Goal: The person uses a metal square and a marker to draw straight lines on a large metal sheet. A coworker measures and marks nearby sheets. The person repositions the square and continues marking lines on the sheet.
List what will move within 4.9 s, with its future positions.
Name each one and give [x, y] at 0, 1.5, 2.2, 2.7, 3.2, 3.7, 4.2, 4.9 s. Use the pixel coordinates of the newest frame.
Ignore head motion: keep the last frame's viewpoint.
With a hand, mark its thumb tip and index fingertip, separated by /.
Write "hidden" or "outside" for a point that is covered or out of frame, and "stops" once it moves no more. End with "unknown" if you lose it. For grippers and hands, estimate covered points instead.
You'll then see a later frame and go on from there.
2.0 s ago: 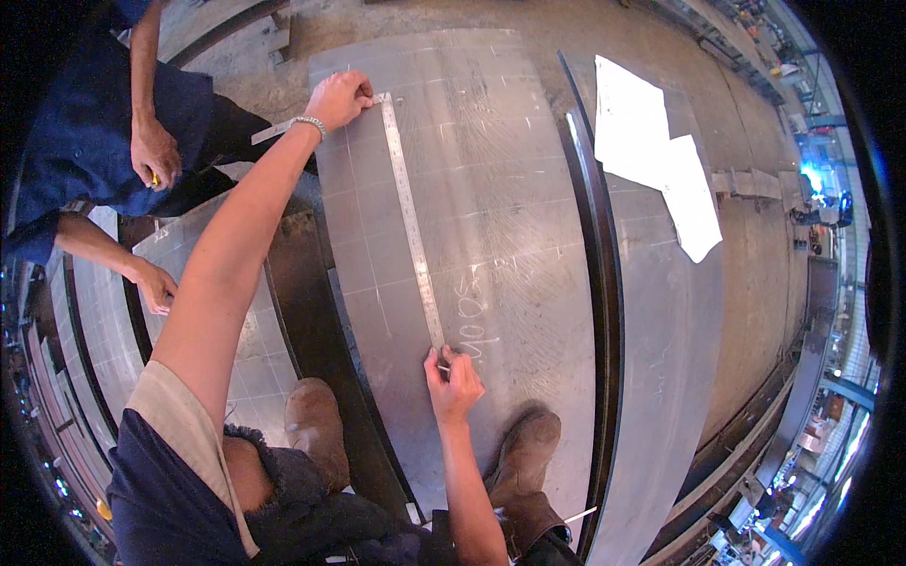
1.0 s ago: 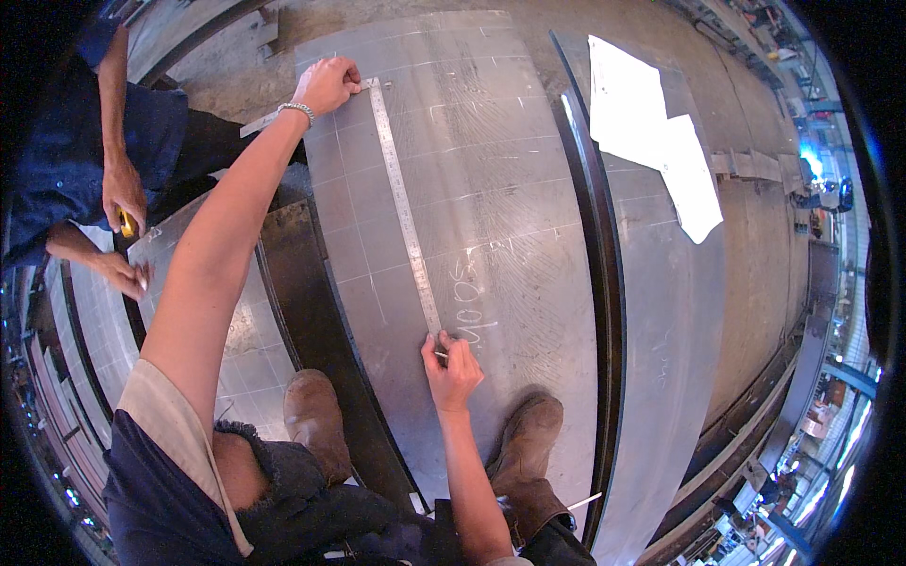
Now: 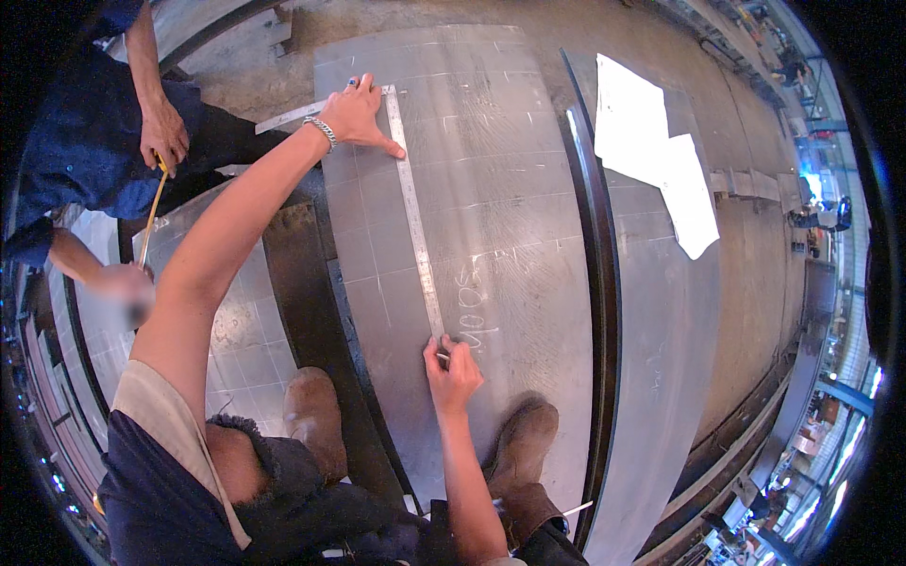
L-shaped metal square: [413, 212] [421, 214] [421, 214] [436, 214] [429, 215] [539, 169] [494, 157] [470, 209]
white chalk marker: [443, 355] hidden [451, 322] [678, 404] [584, 404] [534, 298] [499, 310] [525, 319]
left hand: [395, 158]/[370, 96] [387, 150]/[377, 98] [408, 164]/[378, 98] [368, 112]/[379, 93] [364, 103]/[354, 91] outside [436, 22]/outside [416, 91]/[415, 84]
right hand: [436, 341]/[446, 344] [401, 140]/[420, 111] [461, 325]/[462, 302] [673, 413]/[669, 404] [576, 419]/[582, 414] [517, 313]/[536, 286] [486, 318]/[499, 298] [531, 329]/[537, 319]

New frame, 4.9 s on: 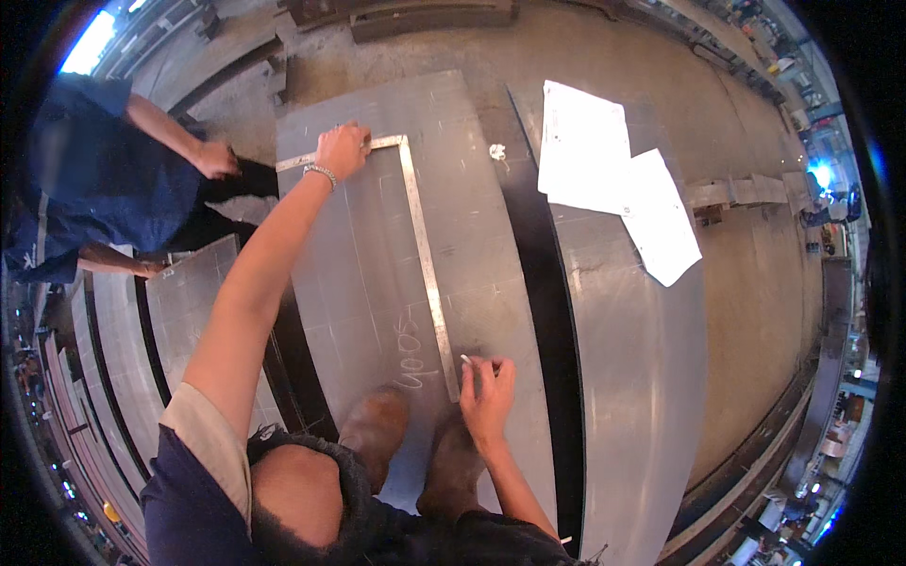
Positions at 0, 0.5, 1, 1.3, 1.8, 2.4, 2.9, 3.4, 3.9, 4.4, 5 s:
right hand: [473, 369]/[478, 359] [451, 375]/[466, 365] [454, 371]/[468, 374] stops

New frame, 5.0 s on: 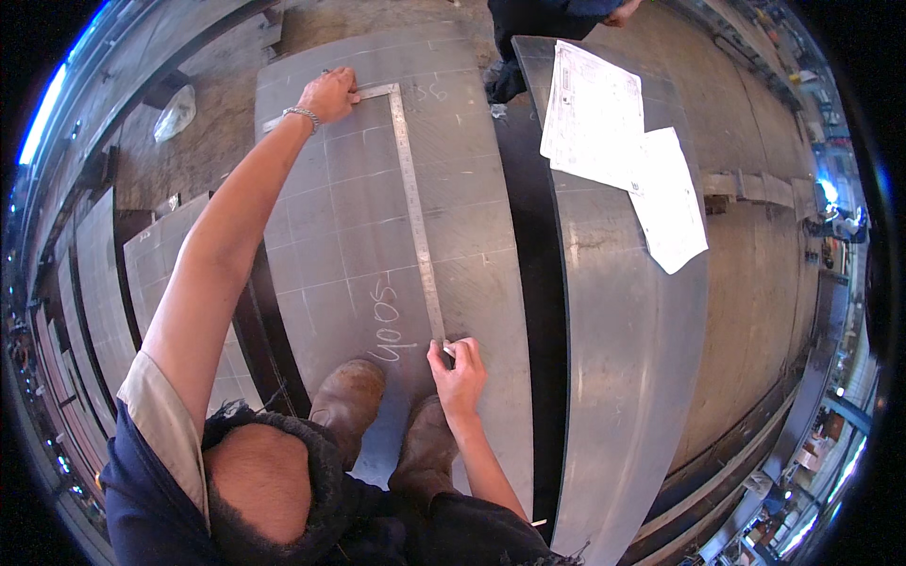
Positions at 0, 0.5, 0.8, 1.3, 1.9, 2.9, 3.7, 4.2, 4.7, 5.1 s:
white chalk marker: [449, 350] [447, 348] [446, 349] [445, 348] [448, 348] [449, 348] [449, 346] [480, 206] [414, 112] [427, 195]
left hand: [355, 98]/[349, 88] [353, 96]/[348, 88] [353, 96]/[346, 89] [352, 96]/[346, 89] [356, 98]/[350, 89] [357, 100]/[349, 86] [399, 150]/[355, 100] stops
right hand: [436, 344]/[449, 351] [434, 345]/[447, 351] [433, 344]/[447, 350] [433, 344]/[448, 350] [434, 344]/[448, 350] [436, 345]/[449, 351] [436, 342]/[449, 348] [468, 205]/[468, 206] [413, 121]/[420, 118] [408, 117]/[413, 112]

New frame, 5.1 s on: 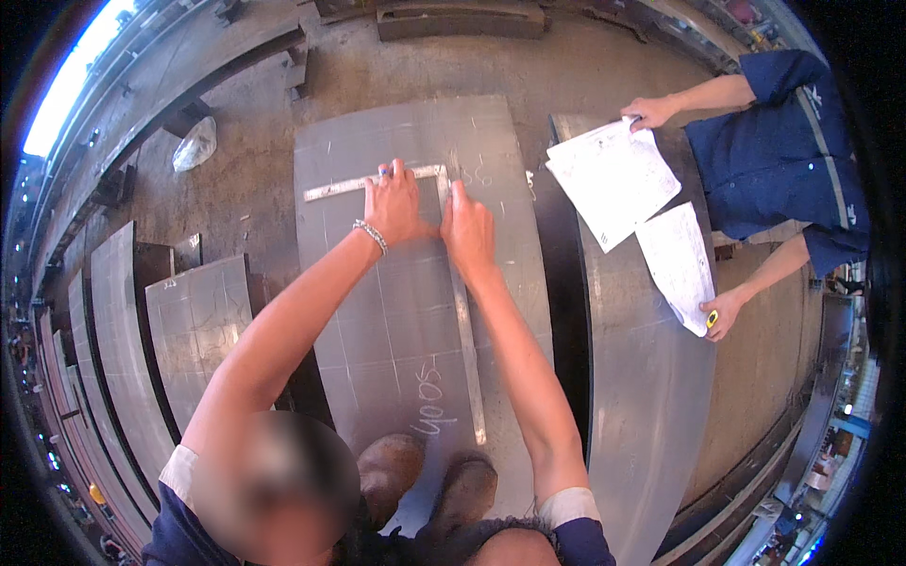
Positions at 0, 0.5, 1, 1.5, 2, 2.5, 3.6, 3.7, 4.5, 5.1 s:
L-shaped metal square: [460, 294] [461, 292] [461, 292] [466, 288] [495, 277] stops
white chalk marker: [469, 281] [481, 382] [508, 397] [498, 406] [518, 409] stops
left hand: [433, 230]/[401, 174] [443, 231]/[400, 175] [440, 215]/[402, 171] [383, 173]/[377, 164] [417, 155]/[412, 146] [417, 154]/[411, 145] [416, 159]/[410, 150] [417, 159]/[411, 149] [417, 153]/[411, 144] [414, 150]/[408, 141]
right hand: [450, 200]/[455, 194] [482, 393]/[487, 386] [504, 405]/[511, 404] [484, 409]/[500, 408] [506, 411]/[519, 408] stops

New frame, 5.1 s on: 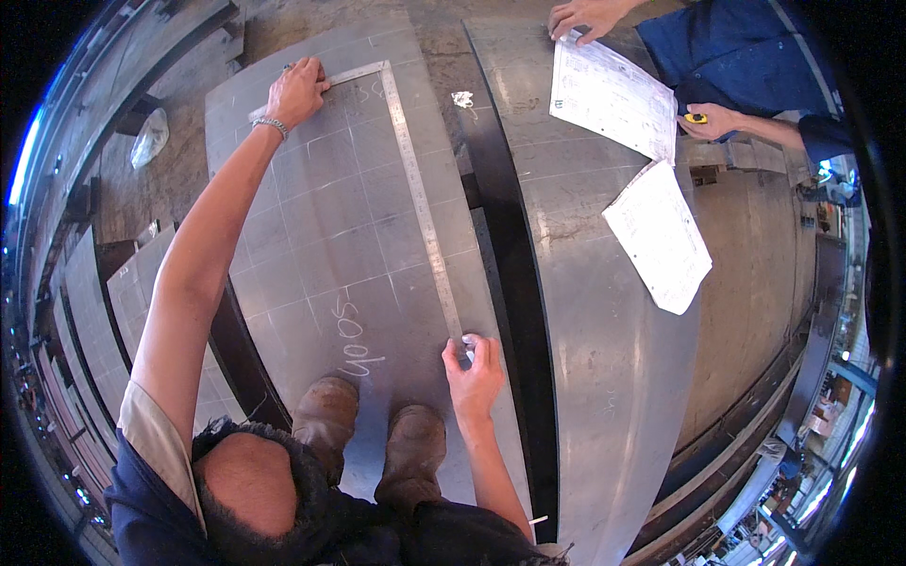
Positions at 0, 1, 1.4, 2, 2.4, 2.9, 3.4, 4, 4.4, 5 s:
white chalk marker: [469, 347] [470, 349] [470, 347] [468, 344] [468, 342] [469, 341] [469, 340] [468, 341] [490, 330] [454, 156]
left hand: [324, 83]/[317, 76] [322, 85]/[316, 79] [322, 85]/[315, 78] [327, 86]/[318, 81] [385, 120]/[324, 92] [386, 121]/[326, 92] [389, 120]/[327, 88] [390, 121]/[327, 88] stops
right hand: [452, 343]/[468, 341] [452, 343]/[469, 339] [453, 343]/[469, 341] [452, 342]/[469, 339] [452, 340]/[469, 338] [452, 340]/[470, 337] [453, 339]/[470, 338] [451, 339]/[470, 337] [472, 321]/[479, 319] [455, 159]/[460, 165]

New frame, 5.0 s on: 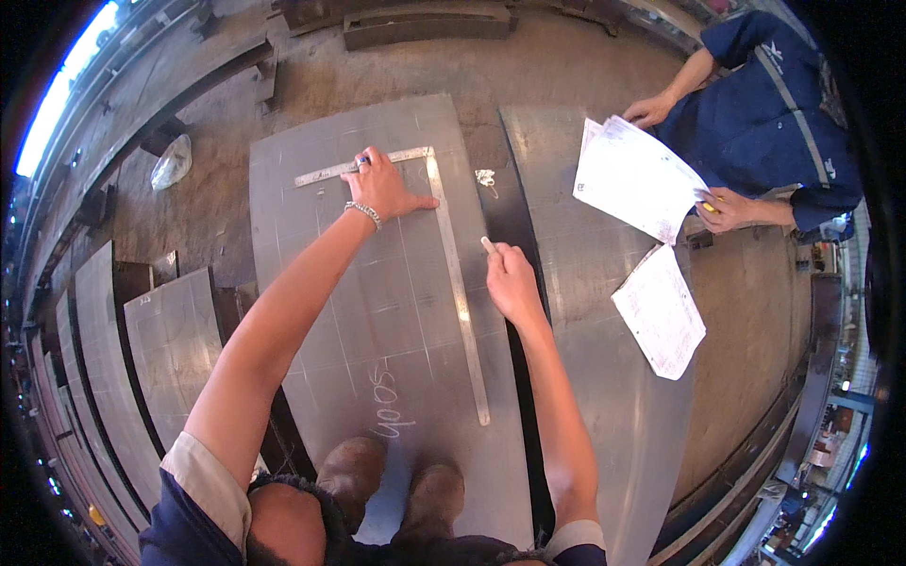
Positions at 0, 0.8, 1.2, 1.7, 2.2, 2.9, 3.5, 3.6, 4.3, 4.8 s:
L-shaped metal square: [454, 272] [456, 275] [456, 274] [456, 271] [460, 265] [460, 255] [400, 253] [357, 249] [282, 252] [296, 249]
white chalk marker: [488, 245] [447, 185] [466, 233] [492, 301] [517, 371] [494, 381] [427, 417] [401, 417] [322, 374] [358, 374]
left hand: [433, 207]/[374, 157] [433, 209]/[377, 158] [432, 207]/[375, 155] [437, 204]/[379, 157] [396, 166]/[370, 152] [190, 161]/[186, 162] [194, 107]/[184, 96] [195, 110]/[189, 81] [255, 161]/[248, 152] [281, 154]/[264, 145]
right hand: [490, 249]/[492, 253] [449, 197]/[455, 186] [447, 203]/[450, 195] [497, 383]/[501, 382] [526, 357]/[532, 362] [477, 392]/[498, 382] [393, 420]/[385, 385] [360, 426]/[347, 389] [291, 379]/[286, 363] [333, 377]/[340, 366]

